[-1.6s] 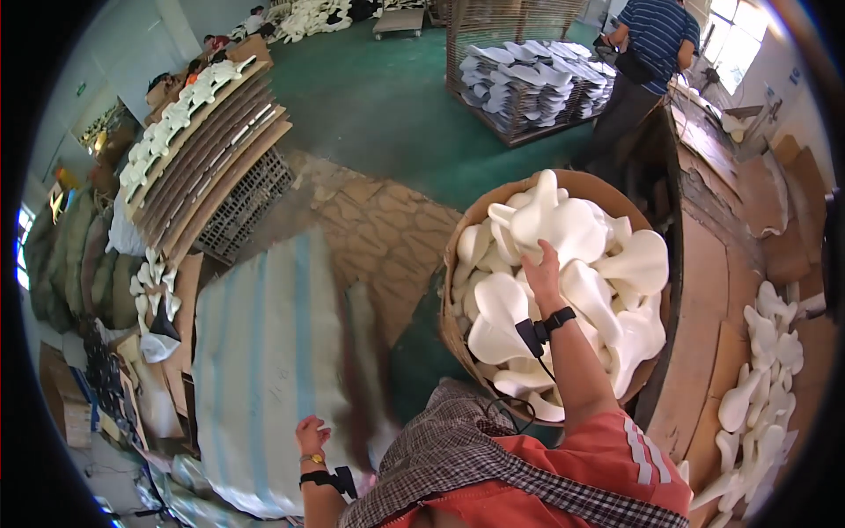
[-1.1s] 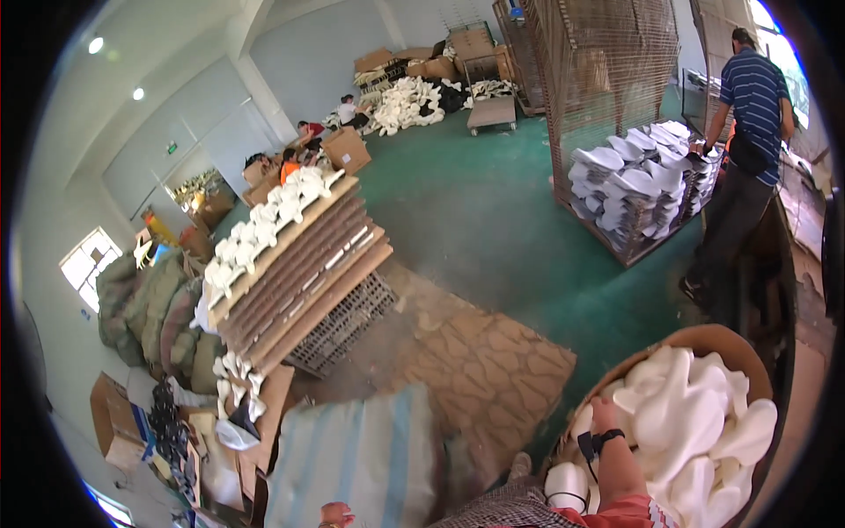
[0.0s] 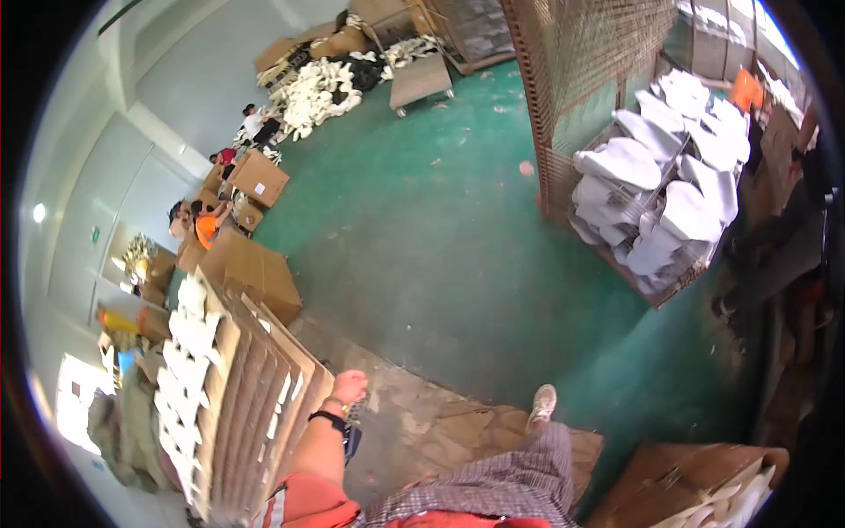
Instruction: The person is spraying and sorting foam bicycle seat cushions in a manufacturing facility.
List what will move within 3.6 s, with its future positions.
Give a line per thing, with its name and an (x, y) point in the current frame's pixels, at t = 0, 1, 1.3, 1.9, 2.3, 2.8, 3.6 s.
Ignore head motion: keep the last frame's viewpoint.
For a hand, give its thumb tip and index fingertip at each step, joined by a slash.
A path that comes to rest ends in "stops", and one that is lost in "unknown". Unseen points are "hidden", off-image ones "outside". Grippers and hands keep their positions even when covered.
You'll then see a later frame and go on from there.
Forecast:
cardboard box full of white foam seat cushions: (687, 491) (636, 405) (610, 358) (556, 302) (512, 248) (436, 184) (387, 140)
left hand: (365, 384)/(365, 380) (342, 217)/(344, 219) (338, 222)/(337, 224) (314, 182)/(314, 184) (281, 206)/(281, 207) (295, 153)/(295, 154) (276, 155)/(277, 155)
right hand: (595, 509)/(596, 510) (560, 432)/(566, 438) (533, 382)/(542, 393) (476, 329)/(485, 334) (455, 262)/(459, 265) (384, 195)/(395, 199) (356, 149)/(358, 151)

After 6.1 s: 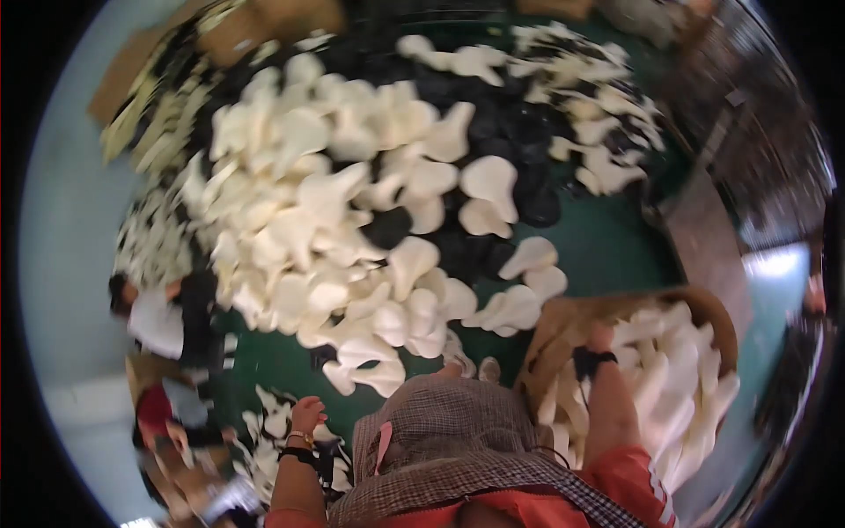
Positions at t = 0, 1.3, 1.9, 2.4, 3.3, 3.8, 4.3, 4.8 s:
cardboard box full of white foam seat cushions: (631, 383) (575, 361) (598, 400) (577, 483) outside stops
left hand: (322, 402)/(321, 398) (327, 429)/(329, 427) (378, 497)/(371, 493) (351, 491)/(351, 487) outside outside outside (619, 493)/(622, 491)
right hand: (589, 338)/(594, 333) (575, 339)/(577, 333) (543, 329)/(544, 327) (530, 358)/(529, 360) (421, 401)/(421, 398) (410, 406)/(411, 405) (406, 507)/(408, 504) outside

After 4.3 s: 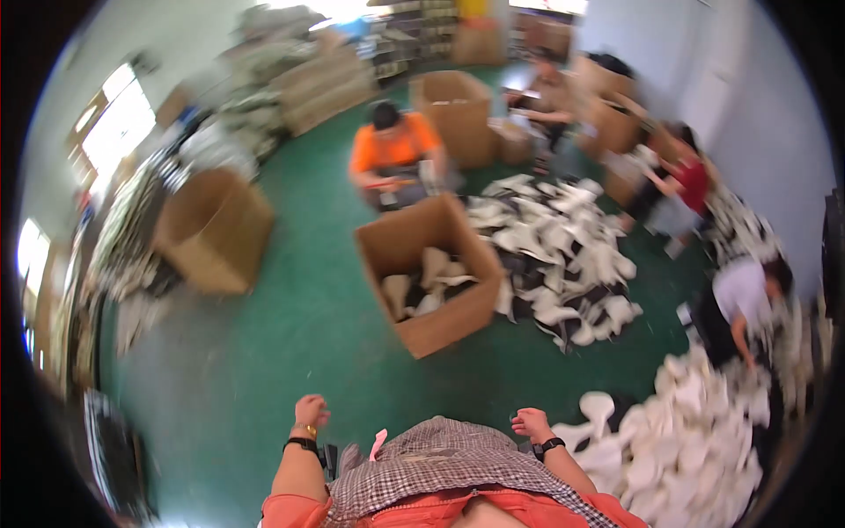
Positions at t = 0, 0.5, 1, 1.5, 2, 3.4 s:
left hand: (318, 405)/(318, 401) (307, 502)/(304, 502) (241, 458)/(242, 458) (198, 454)/(198, 454) (172, 430)/(174, 432) (144, 402)/(146, 404)
right hand: (517, 413)/(514, 412) (388, 341)/(387, 340) (271, 321)/(273, 324) (203, 303)/(205, 306) (157, 279)/(159, 280) (145, 306)/(146, 306)

